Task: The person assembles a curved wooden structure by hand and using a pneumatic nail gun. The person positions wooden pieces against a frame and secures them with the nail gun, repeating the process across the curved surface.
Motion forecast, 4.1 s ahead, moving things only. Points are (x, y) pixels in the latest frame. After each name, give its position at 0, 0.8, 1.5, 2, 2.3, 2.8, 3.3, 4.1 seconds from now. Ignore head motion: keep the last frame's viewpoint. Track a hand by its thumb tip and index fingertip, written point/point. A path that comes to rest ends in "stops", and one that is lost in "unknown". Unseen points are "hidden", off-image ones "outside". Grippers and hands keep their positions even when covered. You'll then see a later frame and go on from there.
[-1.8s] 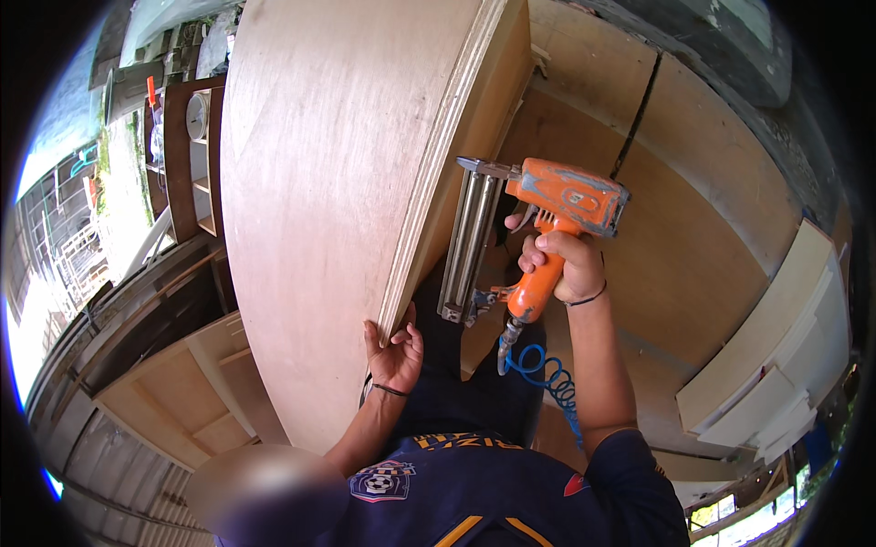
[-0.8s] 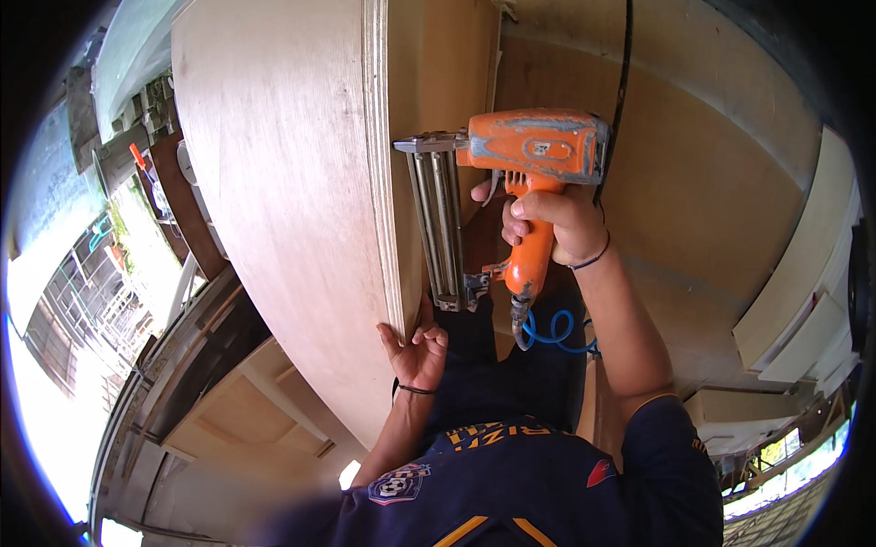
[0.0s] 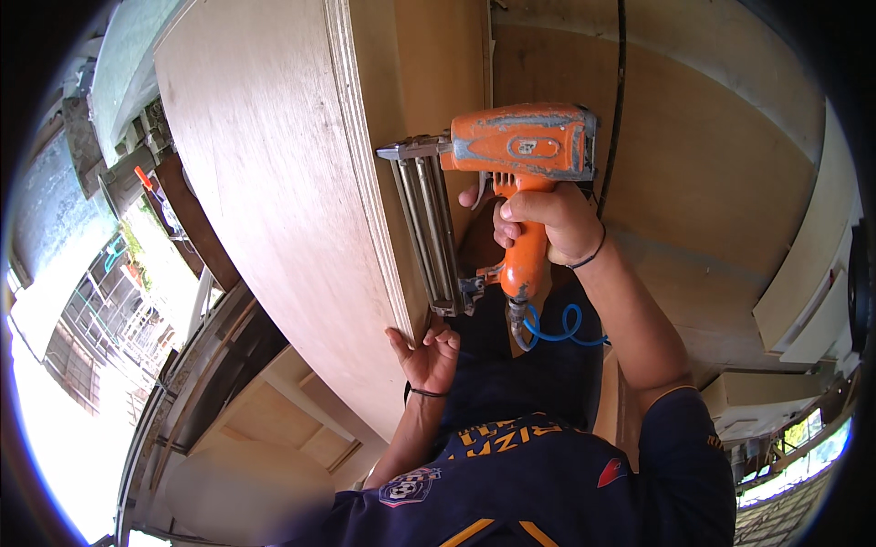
orange pneumatic nail gun: (509, 168) (507, 168) (506, 170) (501, 165) (588, 145) (648, 177) (621, 193) (612, 188)
left hand: (385, 330)/(418, 304) (384, 332)/(421, 301) (384, 329)/(416, 301) (384, 325)/(420, 291) (383, 319)/(420, 287) (393, 313)/(426, 289) (411, 308)/(445, 283) (459, 346)/(454, 334)
right hand: (512, 209)/(475, 170) (505, 214)/(471, 179) (504, 216)/(472, 183) (506, 211)/(472, 176) (581, 185)/(564, 151) (624, 193)/(637, 179) (598, 205)/(613, 183) (602, 200)/(597, 177)

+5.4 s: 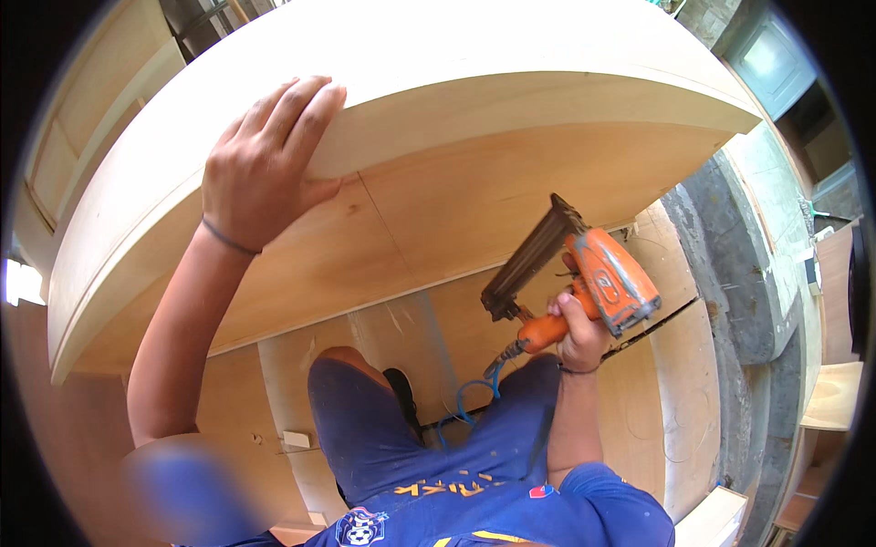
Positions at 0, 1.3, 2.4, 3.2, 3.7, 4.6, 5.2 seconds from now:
orange pneumatic nail gun: (589, 279) (574, 194) (572, 188) (575, 181) (652, 173) (663, 162) (669, 163)
left hand: (319, 170)/(338, 93) (325, 150)/(343, 80) (324, 148)/(342, 78) (323, 149)/(339, 76) (315, 148)/(327, 76) stops
right hand: (565, 297)/(578, 272) (529, 226)/(542, 200) (534, 217)/(541, 180) (548, 207)/(549, 173) (627, 191)/(636, 164) (643, 175)/(653, 146) (648, 175)/(658, 149)

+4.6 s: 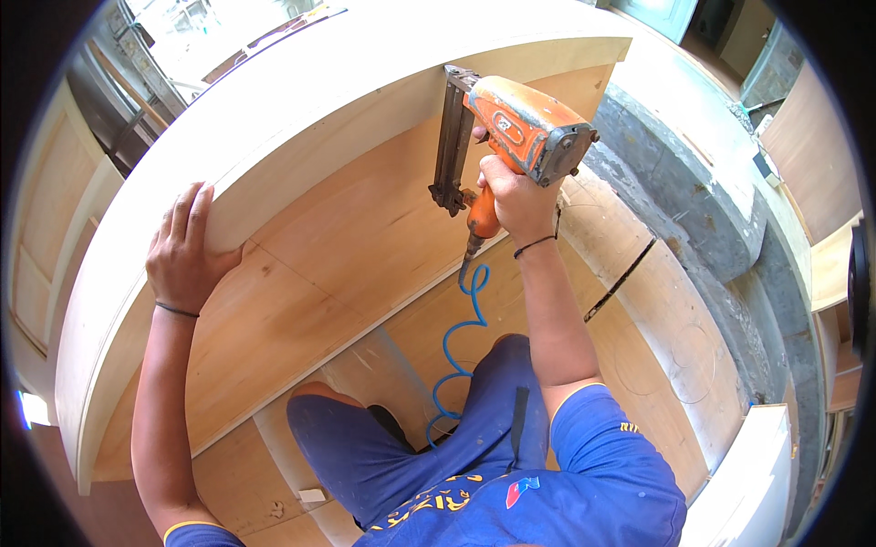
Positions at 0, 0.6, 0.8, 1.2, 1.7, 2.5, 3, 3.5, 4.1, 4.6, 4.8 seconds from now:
orange pneumatic nail gun: (506, 134) (511, 132) (511, 132) (515, 134) (510, 166) (488, 159) (475, 167) (479, 184) (503, 148) (464, 121) (453, 116)
left hand: (224, 243)/(209, 184) (225, 243)/(210, 184) (224, 243)/(210, 185) (226, 244)/(211, 186) (258, 219)/(229, 157) (174, 196)/(152, 150) (214, 139)/(202, 76) (286, 90)/(284, 23) (285, 73)/(313, 1) (276, 95)/(302, 21) (276, 102)/(300, 28)
right hand: (492, 155)/(490, 125) (494, 153)/(495, 125) (495, 155)/(495, 123) (498, 158)/(497, 128) (492, 191)/(491, 153) (482, 178)/(466, 149) (473, 193)/(457, 165) (470, 204)/(465, 206) (475, 166)/(478, 156) (421, 146)/(423, 138) (408, 142)/(410, 133)

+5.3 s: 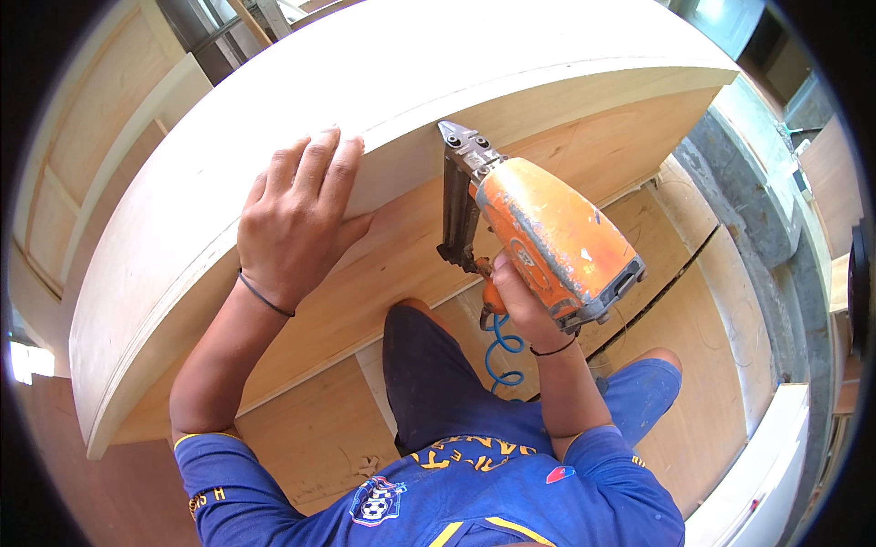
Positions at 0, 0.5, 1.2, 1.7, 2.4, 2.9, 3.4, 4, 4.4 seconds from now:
orange pneumatic nail gun: (534, 239) (521, 245) (511, 251) (505, 257) (515, 248) (515, 253) (529, 242) (600, 299) (587, 285)
left hand: (351, 219)/(356, 138) (349, 225)/(351, 148) (349, 229)/(345, 158) unknown
right hand: (487, 269)/(491, 252) (482, 270)/(482, 250) (474, 273)/(474, 254) (470, 278)/(470, 263) (472, 274)/(476, 258) (473, 273)/(476, 260) (496, 267)/(499, 251) (573, 308)/(581, 280) (565, 306)/(570, 267)

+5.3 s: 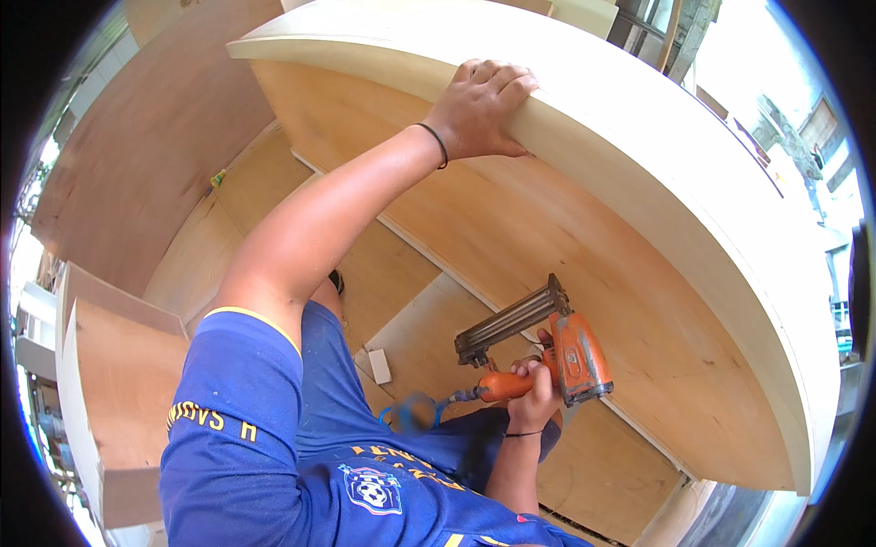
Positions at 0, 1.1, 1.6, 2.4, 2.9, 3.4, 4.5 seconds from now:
orange pneumatic nail gun: (558, 356) (568, 375) (582, 363) (589, 245) (572, 256) (563, 256) (542, 220)
left hand: (526, 146)/(537, 87) (474, 58)/(523, 19) (472, 79)/(530, 49) (455, 89)/(516, 55) (448, 91)/(510, 48) (441, 95)/(505, 50) (434, 92)/(494, 47)
right hand: (534, 365)/(550, 335) (539, 363)/(543, 361) (546, 343)/(554, 339) (535, 230)/(588, 211) (520, 241)/(537, 227) (515, 239)/(523, 230) (505, 200)/(545, 181)

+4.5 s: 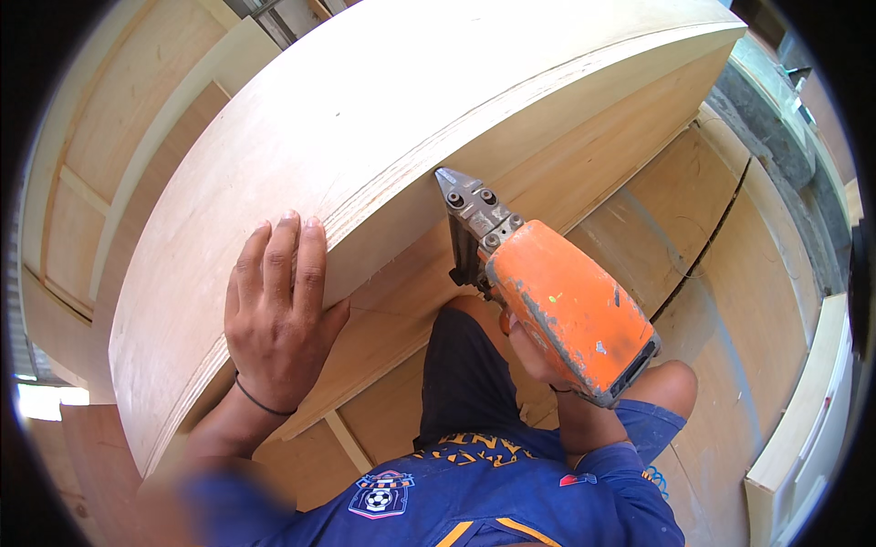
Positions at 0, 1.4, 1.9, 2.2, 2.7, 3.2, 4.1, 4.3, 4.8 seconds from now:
orange pneumatic nail gun: (550, 298) (549, 290) (650, 203) (649, 183) (648, 184) (651, 189) (653, 188) (653, 184) (657, 181)
left hand: (322, 302)/(317, 221) (318, 299)/(307, 228) (318, 293)/(302, 231) (311, 292)/(293, 236) (315, 293)/(290, 244) (311, 296)/(289, 248) stops
right hand: (507, 310)/(512, 268) (505, 305)/(511, 273) (619, 230)/(622, 181) (625, 213)/(627, 159) (622, 212)/(622, 159) (625, 215)/(627, 159) (628, 215)/(631, 158) (631, 213)/(634, 156) (636, 212)/(635, 157)

